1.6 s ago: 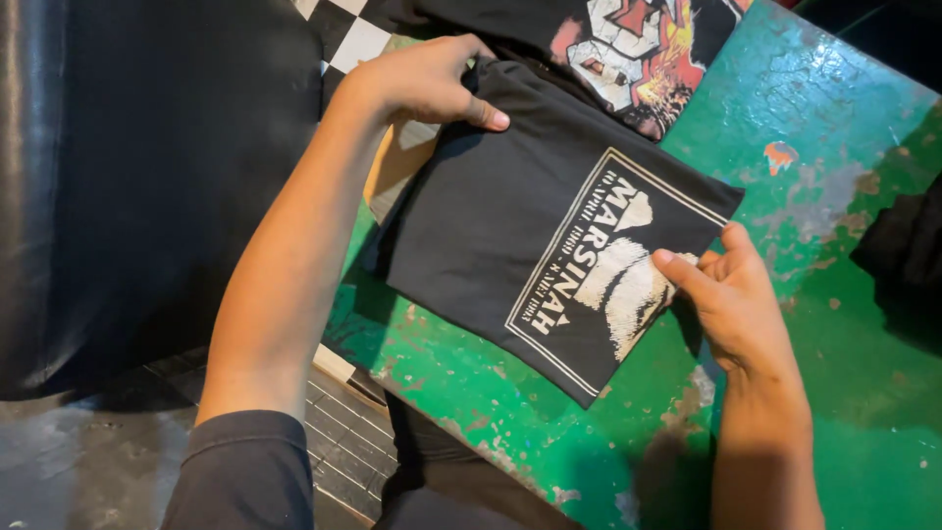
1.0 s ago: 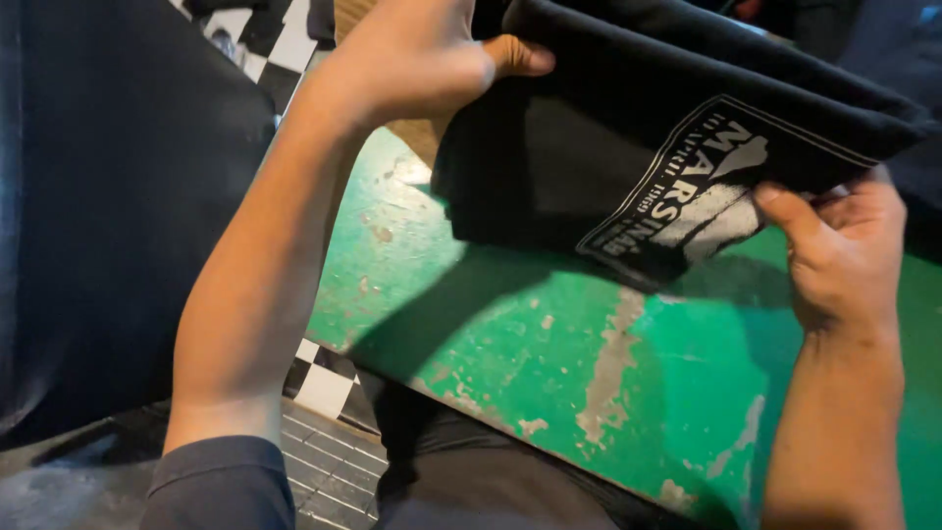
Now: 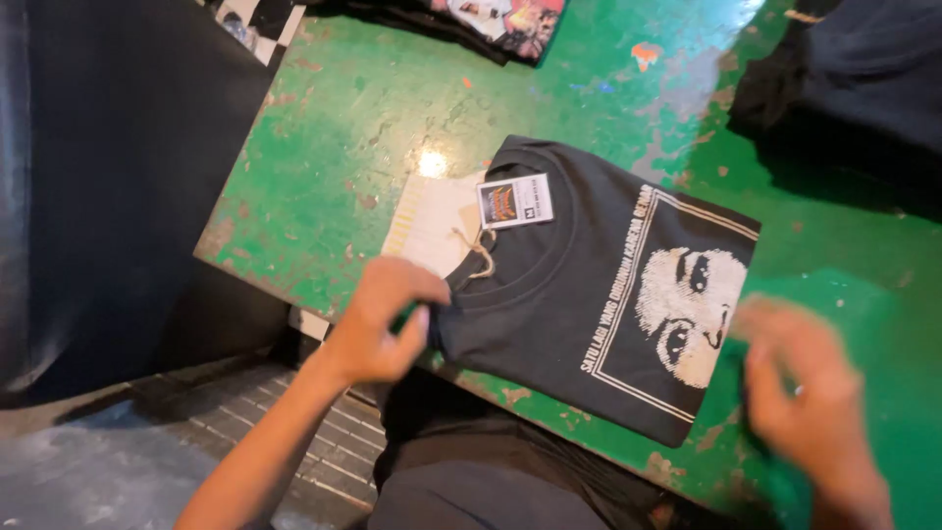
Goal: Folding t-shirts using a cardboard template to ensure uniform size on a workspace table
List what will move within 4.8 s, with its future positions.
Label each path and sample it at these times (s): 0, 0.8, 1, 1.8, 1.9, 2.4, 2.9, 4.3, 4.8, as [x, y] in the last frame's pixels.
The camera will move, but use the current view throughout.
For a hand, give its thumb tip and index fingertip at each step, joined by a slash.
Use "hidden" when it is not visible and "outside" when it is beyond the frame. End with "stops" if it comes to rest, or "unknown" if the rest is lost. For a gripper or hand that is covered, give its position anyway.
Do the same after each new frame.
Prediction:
cardboard folding template: [439, 224] [444, 226] [439, 224] [452, 212] [452, 215] [451, 176] [431, 193] [650, 121] [651, 118]
left hand: [420, 309]/[444, 299] [534, 130]/[527, 137] [535, 117]/[534, 122] [530, 107]/[532, 108] [528, 108]/[536, 105] [531, 244]/[517, 223] [466, 311]/[448, 316] [542, 122]/[558, 107] [545, 127]/[559, 110]
right hand: [766, 343]/[740, 326] [763, 226]/[757, 222] [762, 228]/[759, 227] [776, 228]/[773, 228] [775, 226]/[773, 227] [777, 227]/[781, 222] [759, 243]/[754, 221] [736, 182]/[738, 179] [727, 174]/[740, 182]

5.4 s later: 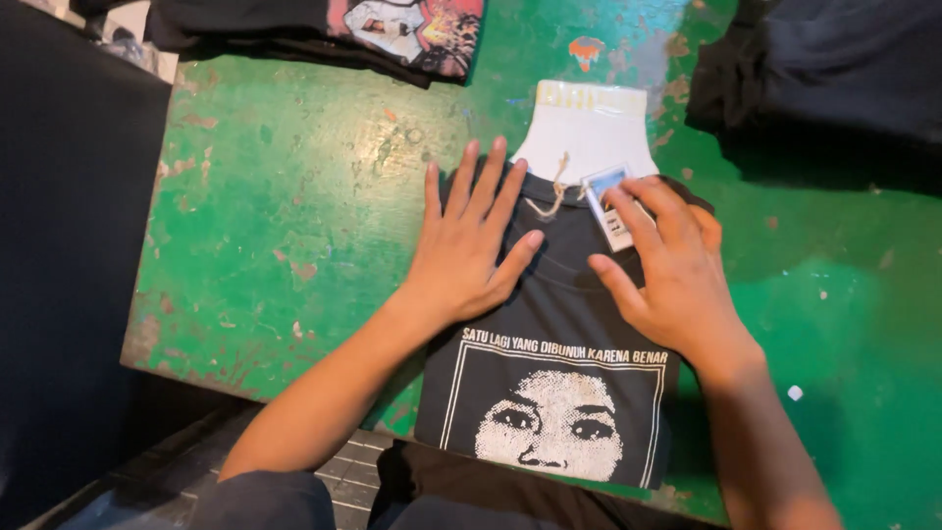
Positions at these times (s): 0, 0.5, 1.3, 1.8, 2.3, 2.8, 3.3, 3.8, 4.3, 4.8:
black t-shirt with white face print: [556, 327] [541, 320] [524, 332] [552, 336] [579, 334] stops
left hand: [532, 231]/[521, 158] [505, 200]/[487, 132] [461, 285]/[438, 226] [446, 289]/[437, 231] [687, 238]/[637, 220] [676, 219]/[657, 215] [680, 210]/[656, 214] [679, 212]/[655, 214] [676, 217]/[657, 209] [657, 214]/[674, 186]
right hand: [606, 254]/[619, 197] [562, 277]/[565, 204] [494, 296]/[479, 234] [481, 229]/[457, 182] [732, 226]/[723, 222] [716, 234]/[717, 233] [691, 281]/[700, 293] [695, 261]/[690, 269] [700, 240]/[704, 241] [703, 213]/[719, 211]

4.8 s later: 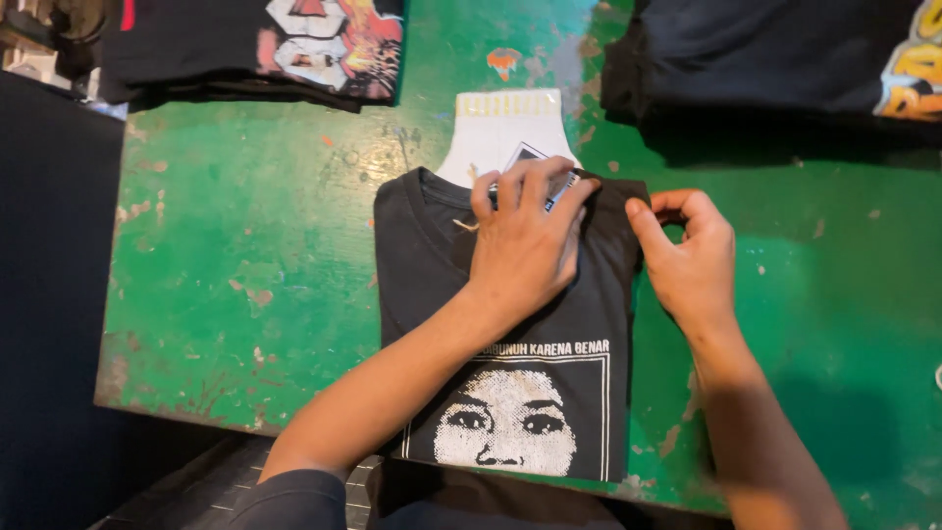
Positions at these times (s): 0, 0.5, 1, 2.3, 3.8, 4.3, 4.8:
black t-shirt with white face print: [523, 331] [517, 336] [504, 328] [519, 318] [510, 317] [517, 318] [510, 309]
cardboard folding template: [505, 128] [505, 128] [505, 128] [514, 119] [515, 113] stops
left hand: [580, 212]/[589, 184] [600, 221]/[585, 178] [466, 199]/[459, 163] [386, 184]/[390, 159] [409, 257]/[380, 205] [469, 377]/[447, 315] [534, 459]/[567, 439]
right hand: [634, 206]/[649, 202] [639, 196]/[667, 186] [587, 214]/[586, 189] [563, 112]/[564, 130] [560, 125]/[570, 112] stops

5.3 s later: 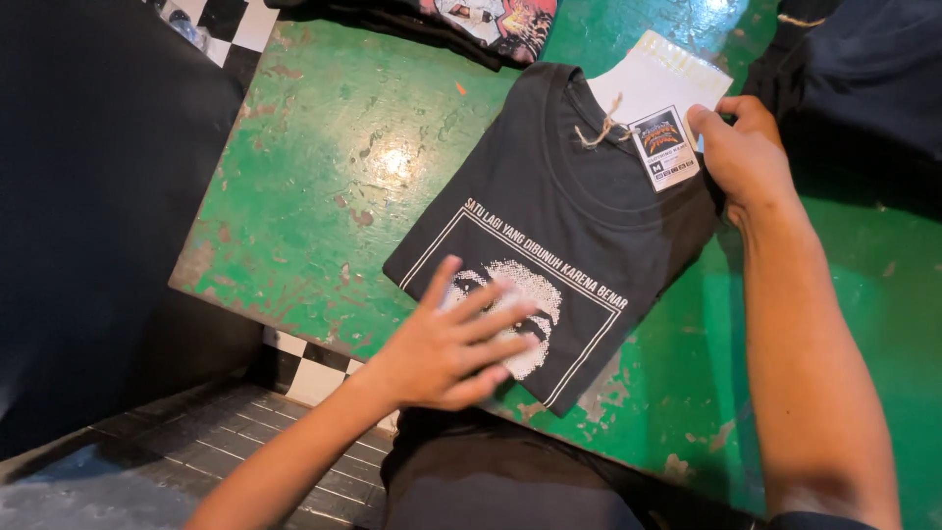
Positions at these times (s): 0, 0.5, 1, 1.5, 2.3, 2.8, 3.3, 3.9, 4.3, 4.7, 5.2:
black t-shirt with white face print: [559, 236] [531, 264] [504, 248] [467, 214] [472, 221] [476, 210] [477, 231] [490, 240] [459, 234] [467, 224] [461, 225]
cardboard folding template: [659, 81] [676, 150] [693, 217] [640, 226] [658, 236] [675, 233] [749, 264] [918, 409] [865, 374] [851, 368] [851, 368]
left hand: [505, 368]/[536, 338] [385, 284]/[354, 251] [361, 200]/[343, 163] [358, 139]/[355, 108] [392, 154]/[390, 114] [530, 211]/[533, 164] [556, 220]/[547, 166] [770, 439]/[788, 396] [582, 201]/[601, 183] [562, 140]/[553, 104] [560, 149]/[565, 126]
right hand: [695, 108]/[709, 106] [707, 189]/[709, 187] [684, 254]/[694, 237] [669, 254]/[648, 247] [778, 270]/[779, 264] [829, 277]/[853, 260] [845, 320]/[869, 297] outside [696, 311]/[744, 261] [609, 322]/[633, 305] [516, 329]/[550, 310]

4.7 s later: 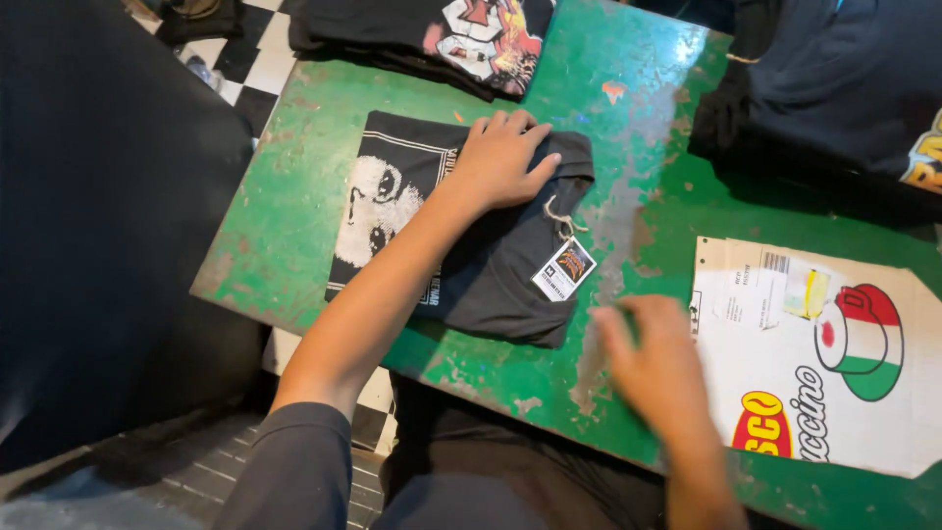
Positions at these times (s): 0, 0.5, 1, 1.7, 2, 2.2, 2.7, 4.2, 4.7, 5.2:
black t-shirt with white face print: [471, 236] [466, 237] [482, 235] [628, 288] [706, 313] [644, 267] [535, 259] [858, 194] [829, 133] [789, 106]
left hand: [555, 160]/[546, 131] [552, 166]/[557, 148] [571, 173]/[577, 173] [699, 212]/[764, 165] [729, 210]/[793, 141] [582, 190]/[591, 128] [426, 247]/[426, 221] [820, 107]/[806, 98] [812, 44]/[777, 19] [620, 115]/[619, 86]
right hand: [603, 317]/[624, 303] [518, 327]/[549, 310] [545, 319]/[583, 289] [713, 367]/[765, 342] [842, 342]/[877, 291] [740, 201]/[728, 154] [581, 180]/[603, 114] outside outside [864, 156]/[878, 125]

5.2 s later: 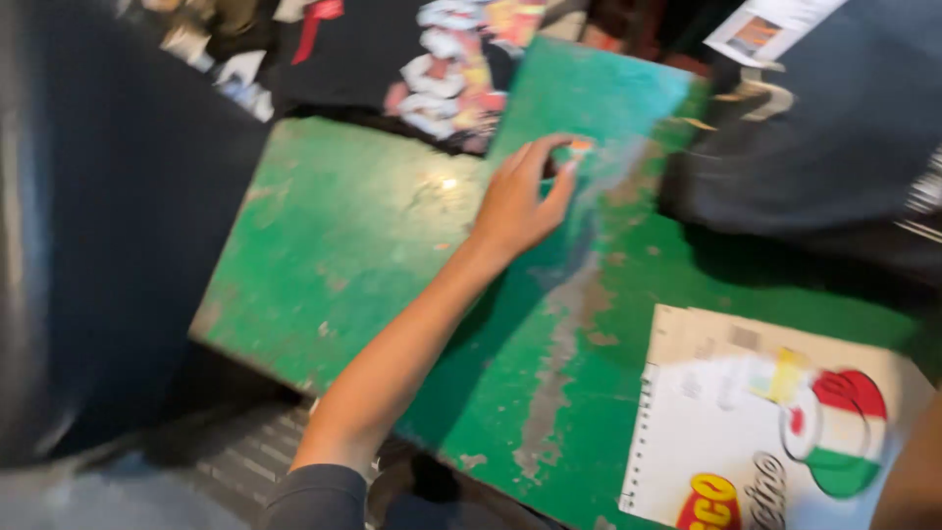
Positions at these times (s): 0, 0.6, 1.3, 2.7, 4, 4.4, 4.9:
stack of black AC/DC t-shirts: [405, 62] [405, 62] [405, 62] [405, 62] [405, 62] [410, 44] [458, 125]
left hand: [571, 171]/[572, 140] [454, 241]/[452, 209] [449, 239]/[443, 213] [441, 229]/[442, 206] [449, 235]/[444, 206] [417, 203]/[408, 176] [376, 159]/[369, 171]
right hand: [873, 205]/[890, 173] [498, 271]/[511, 244] [472, 245]/[484, 237] [464, 194]/[476, 157] [472, 162]/[482, 106] [483, 146]/[481, 133] [503, 254]/[503, 240]

